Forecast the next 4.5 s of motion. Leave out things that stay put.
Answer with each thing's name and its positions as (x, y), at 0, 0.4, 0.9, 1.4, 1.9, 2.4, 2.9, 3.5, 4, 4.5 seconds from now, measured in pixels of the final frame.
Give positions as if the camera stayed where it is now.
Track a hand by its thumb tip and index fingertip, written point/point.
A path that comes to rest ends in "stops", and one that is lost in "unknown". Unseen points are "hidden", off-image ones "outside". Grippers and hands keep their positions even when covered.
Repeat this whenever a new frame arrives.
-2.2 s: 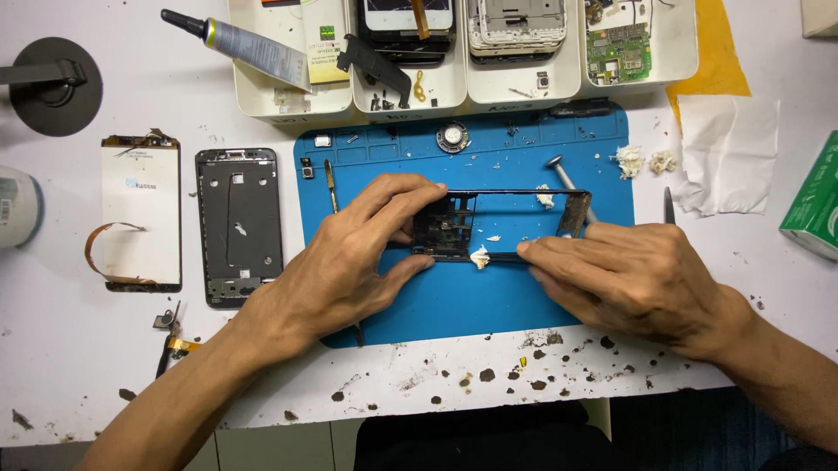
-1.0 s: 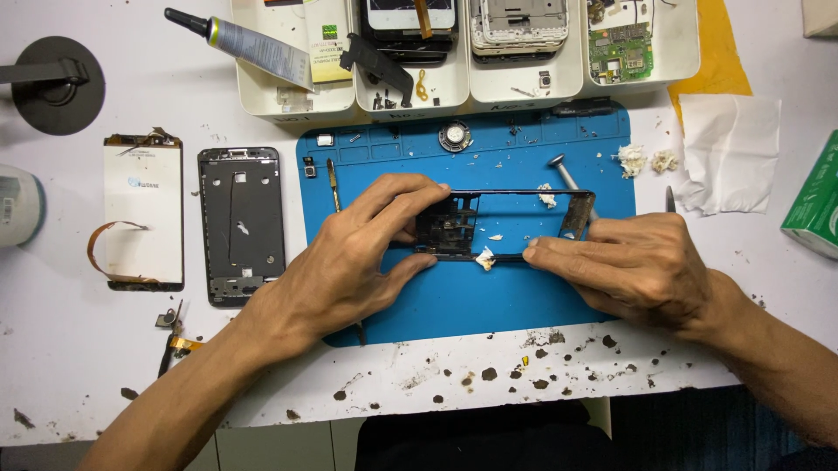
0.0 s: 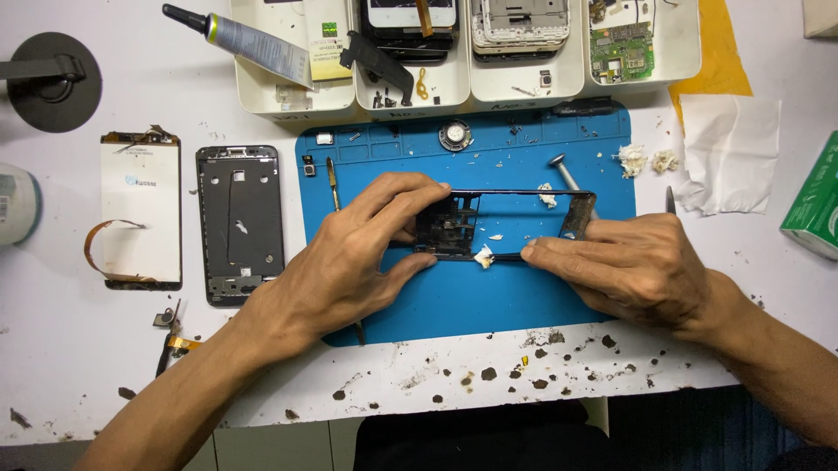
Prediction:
black tweezers: (516, 258) (517, 257) (506, 261) (503, 253) (497, 255) (482, 260) (479, 261) (481, 256) (469, 261) (472, 263)
small white tissue wad: (483, 256) (484, 257) (476, 263) (471, 256) (465, 255) (451, 256) (448, 260) (450, 255) (440, 259) (442, 262)
left hand: (431, 260)/(444, 189) (432, 261)/(445, 189) (431, 259)/(444, 188) (434, 260)/(443, 206) (425, 252)/(446, 212) (427, 251)/(448, 216) (428, 255)/(449, 211) (420, 263)/(447, 187) (424, 260)/(455, 202) (426, 260)/(457, 204)
right hand: (561, 258)/(533, 250) (560, 259)/(530, 252) (548, 269)/(520, 258) (541, 263)/(515, 252) (532, 260)/(509, 253) (514, 263)/(493, 257) (509, 269)/(488, 261) (519, 257)/(492, 251) (503, 261)/(480, 256) (503, 264)/(480, 260)

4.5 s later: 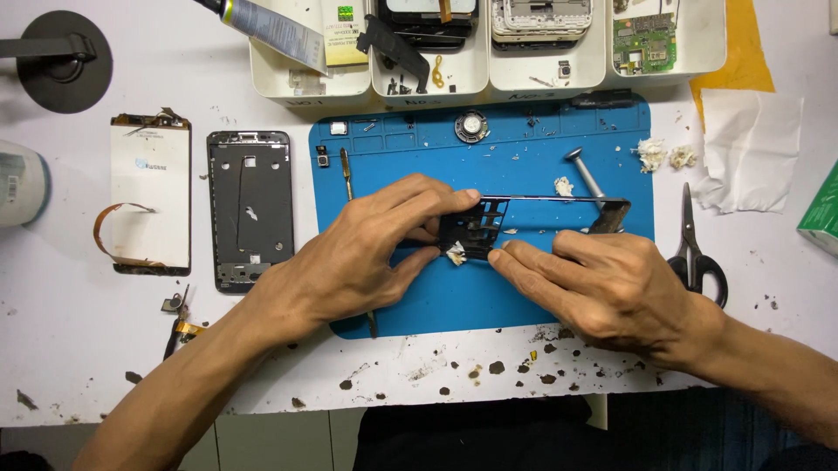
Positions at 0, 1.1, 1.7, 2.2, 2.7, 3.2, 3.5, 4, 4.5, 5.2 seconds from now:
black tweezers: (486, 255) (490, 261) (492, 260) (505, 265) (508, 260) (507, 261) (504, 265) (504, 267) (498, 263) (509, 265)
small white tissue wad: (456, 254) (461, 258) (462, 258) (474, 261) (477, 258) (475, 260) (473, 260) (474, 260) (468, 260) (476, 261)
right hand: (518, 256)/(495, 253) (522, 268)/(500, 262) (527, 263)/(504, 260) (540, 265)/(513, 259) (547, 261)/(520, 257) (547, 264)/(520, 257) (536, 267)/(510, 260) (536, 277)/(514, 266) stops

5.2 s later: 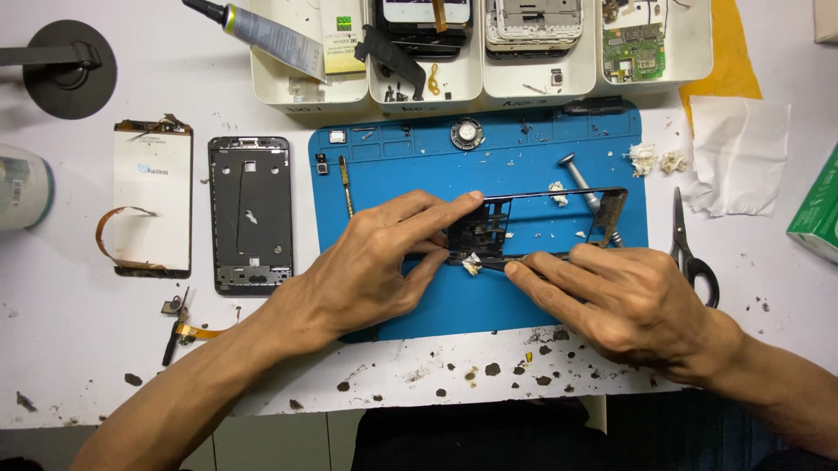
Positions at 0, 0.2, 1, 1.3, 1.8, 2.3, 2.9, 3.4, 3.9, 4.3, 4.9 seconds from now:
black phone mid-frame: (532, 228) (531, 227) (531, 227) (531, 227) (520, 226) (518, 218) stops
black tweezers: (503, 267) (500, 269) (516, 265) (518, 260) (540, 253) (536, 249) (536, 241) (526, 246) (527, 246) (526, 243) (515, 246)
small white tissue wad: (471, 263) (470, 263) (486, 261) (488, 259) (506, 255) (502, 250) (502, 242) (493, 245) (494, 246) (493, 245) (483, 250)
left hand: (442, 249)/(477, 192) (442, 250)/(477, 193) (443, 250)/(476, 193) (440, 249)/(476, 193) (418, 238)/(464, 199) (421, 236)/(462, 183) (433, 246)/(461, 188) stops
right hand: (533, 274)/(511, 265) (529, 280)/(507, 269) (555, 278)/(526, 266) (557, 268)/(529, 258) (572, 258)/(555, 250) (552, 253)/(548, 242) (553, 251)/(547, 237) (552, 252)/(539, 240) (566, 246)/(541, 241) (555, 242)/(536, 236) (552, 249)/(531, 241)

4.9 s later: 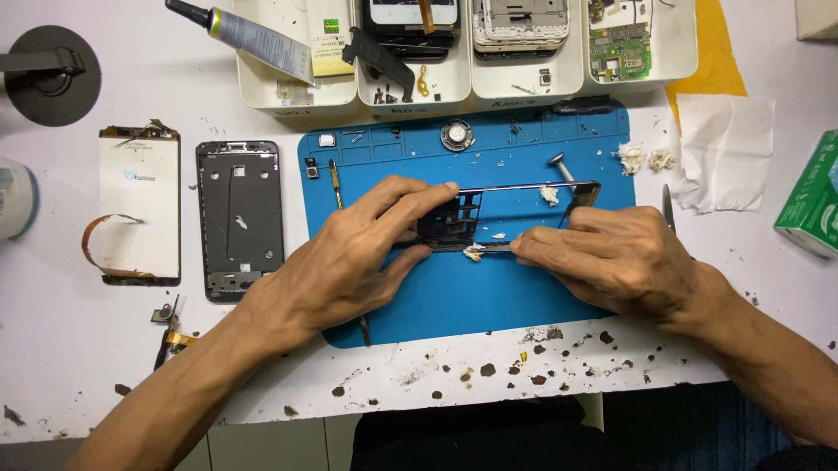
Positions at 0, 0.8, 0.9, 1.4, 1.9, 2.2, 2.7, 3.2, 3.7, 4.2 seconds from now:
black tweezers: (505, 247) (492, 248) (489, 247) (500, 247) (491, 248) (483, 250) (499, 252) (505, 250) (498, 263) (491, 254)
small white tissue wad: (474, 251) (460, 248) (458, 247) (470, 249) (459, 249) (451, 248) (458, 249) (456, 248) stops
right hand: (542, 249)/(521, 242) (522, 255)/(502, 245) (520, 256)/(499, 246) (541, 255)/(512, 244) (515, 255)/(504, 244) (517, 250)/(494, 245) (532, 257)/(509, 247) (539, 253)/(520, 246) (519, 271)/(508, 260) (532, 255)/(502, 246)

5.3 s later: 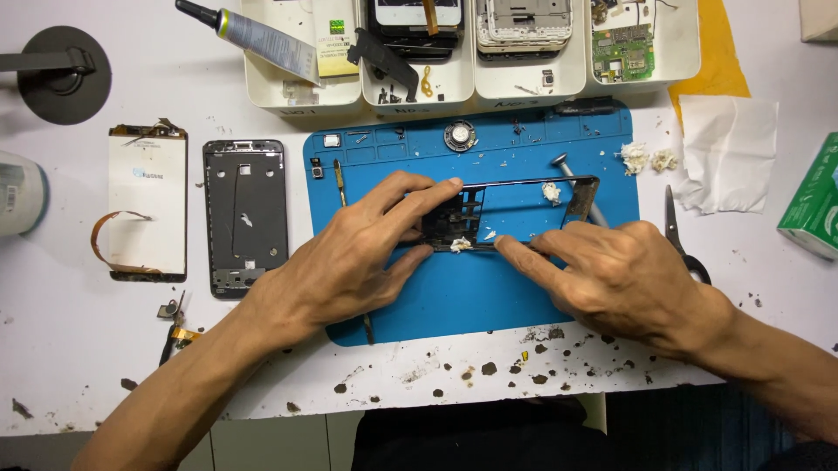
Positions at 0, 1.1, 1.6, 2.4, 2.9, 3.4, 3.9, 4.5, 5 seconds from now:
black tweezers: (495, 247) (499, 254) (507, 259) (504, 256) (510, 250) (510, 251) (503, 256) (491, 251) (491, 251)
left hand: (427, 251)/(456, 184) (462, 237)/(455, 191) (455, 238)/(453, 191) (455, 238)/(454, 191) (457, 239)/(455, 191) (457, 238)/(455, 194) (459, 237)/(456, 195) (447, 254)/(456, 190) (437, 253)/(460, 188)
right hand: (551, 239)/(501, 235) (534, 254)/(499, 235) (529, 261)/(506, 233) (518, 263)/(492, 229) (516, 259)/(498, 222) (515, 262)/(518, 240) (513, 273)/(492, 235) (543, 251)/(497, 233) (540, 245)/(492, 236)

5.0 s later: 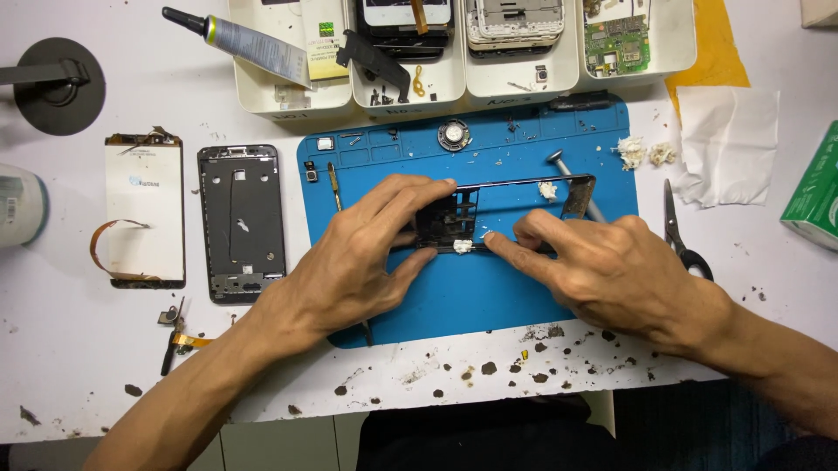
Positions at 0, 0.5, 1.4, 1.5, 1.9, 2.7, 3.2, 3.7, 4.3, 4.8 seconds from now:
black tweezers: (488, 249) (474, 248) (512, 259) (512, 254) (508, 250) (483, 247) (484, 245) (469, 246) (472, 247) (463, 248)
small white tissue wad: (462, 246) (451, 245) (459, 247) (460, 246) (460, 246) (453, 246) (453, 245) (440, 246) (444, 247) (436, 250)
left hand: (433, 253)/(453, 186) (435, 252)/(455, 188) (444, 247)/(451, 246) (444, 247)/(452, 246) (443, 245)/(451, 246) (423, 254)/(455, 184) (420, 254)/(455, 182) stops
right hand: (537, 241)/(489, 233) (522, 247)/(477, 233) (507, 267)/(511, 244) (507, 265)/(512, 242) (503, 265)/(508, 237) (517, 236)/(505, 238) (514, 234)/(507, 238) (502, 234)/(491, 240) (504, 234)/(489, 238) (498, 240)/(481, 239)

